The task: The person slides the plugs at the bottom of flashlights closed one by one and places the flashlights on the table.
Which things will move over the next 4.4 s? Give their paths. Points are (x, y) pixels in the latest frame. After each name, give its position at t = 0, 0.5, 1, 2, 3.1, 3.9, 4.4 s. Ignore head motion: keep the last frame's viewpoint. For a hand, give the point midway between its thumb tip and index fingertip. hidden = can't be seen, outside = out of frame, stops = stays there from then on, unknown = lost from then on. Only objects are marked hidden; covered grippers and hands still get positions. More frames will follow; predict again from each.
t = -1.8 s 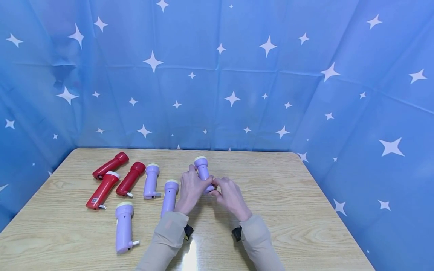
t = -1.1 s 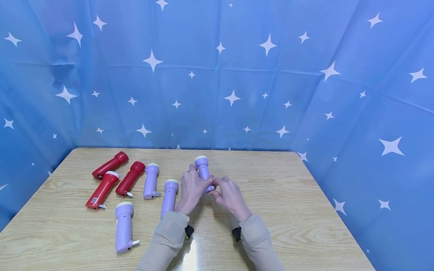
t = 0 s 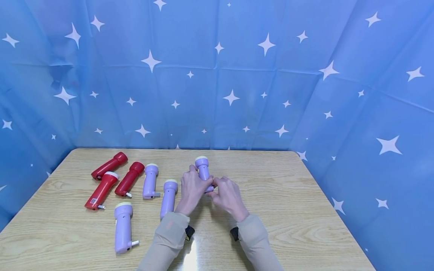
purple flashlight: (205, 174) (206, 177) (215, 179) (253, 186) stops
left hand: (210, 175) (210, 177) (222, 179) (258, 183) (243, 185) (190, 186) (175, 197)
right hand: (215, 191) (214, 193) (234, 189) (276, 182) (262, 180) (259, 183) (258, 183)

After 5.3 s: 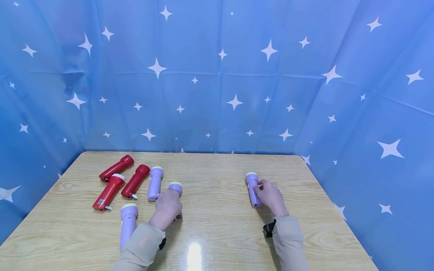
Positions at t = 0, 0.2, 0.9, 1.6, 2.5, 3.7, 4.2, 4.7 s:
purple flashlight: (174, 201) (174, 201) (180, 199) (185, 190) (194, 182) (200, 183) stops
left hand: (179, 204) (179, 204) (186, 201) (190, 191) (199, 182) (205, 183) stops
right hand: (262, 186) (262, 186) (260, 184) (247, 183) (222, 191) (211, 196) stops

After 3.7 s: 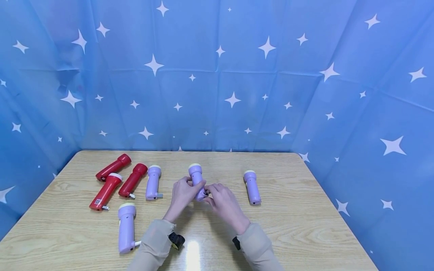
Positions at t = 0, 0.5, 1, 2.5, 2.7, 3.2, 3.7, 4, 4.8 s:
purple flashlight: (198, 181) (199, 180) (198, 180) (199, 181) (199, 180) (200, 180) (200, 181) (200, 182) (232, 187)
left hand: (204, 182) (205, 181) (205, 181) (205, 182) (205, 182) (206, 181) (206, 181) (207, 182) (238, 187)
right hand: (210, 195) (212, 195) (212, 195) (212, 197) (212, 197) (212, 197) (219, 193) (246, 183) (258, 184)

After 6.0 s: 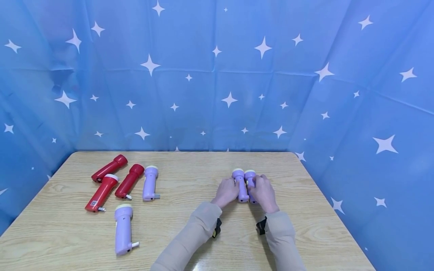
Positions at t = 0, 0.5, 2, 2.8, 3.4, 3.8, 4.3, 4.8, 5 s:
purple flashlight: (150, 183) (150, 183) (150, 183) (151, 183) (152, 183) (155, 184) (158, 184) stops
left hand: (242, 186) (242, 186) (162, 173) (154, 181) (157, 184) (160, 185) (167, 189) stops

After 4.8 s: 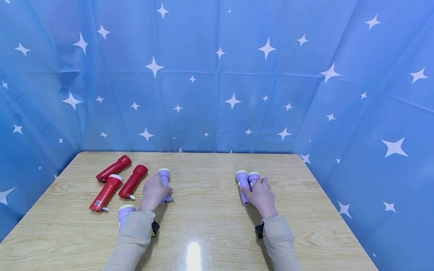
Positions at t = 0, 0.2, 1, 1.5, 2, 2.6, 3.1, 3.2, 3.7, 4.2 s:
purple flashlight: (163, 186) (164, 186) (164, 186) (169, 186) (178, 188) (189, 189) (193, 191) (193, 191) (198, 186) (202, 182)
left hand: (171, 188) (171, 188) (171, 188) (176, 187) (185, 188) (196, 191) (200, 191) (200, 192) (204, 186) (208, 181)
right hand: (255, 187) (255, 186) (255, 184) (251, 183) (245, 185) (232, 189) (225, 193) (224, 194) (218, 197) (215, 197)

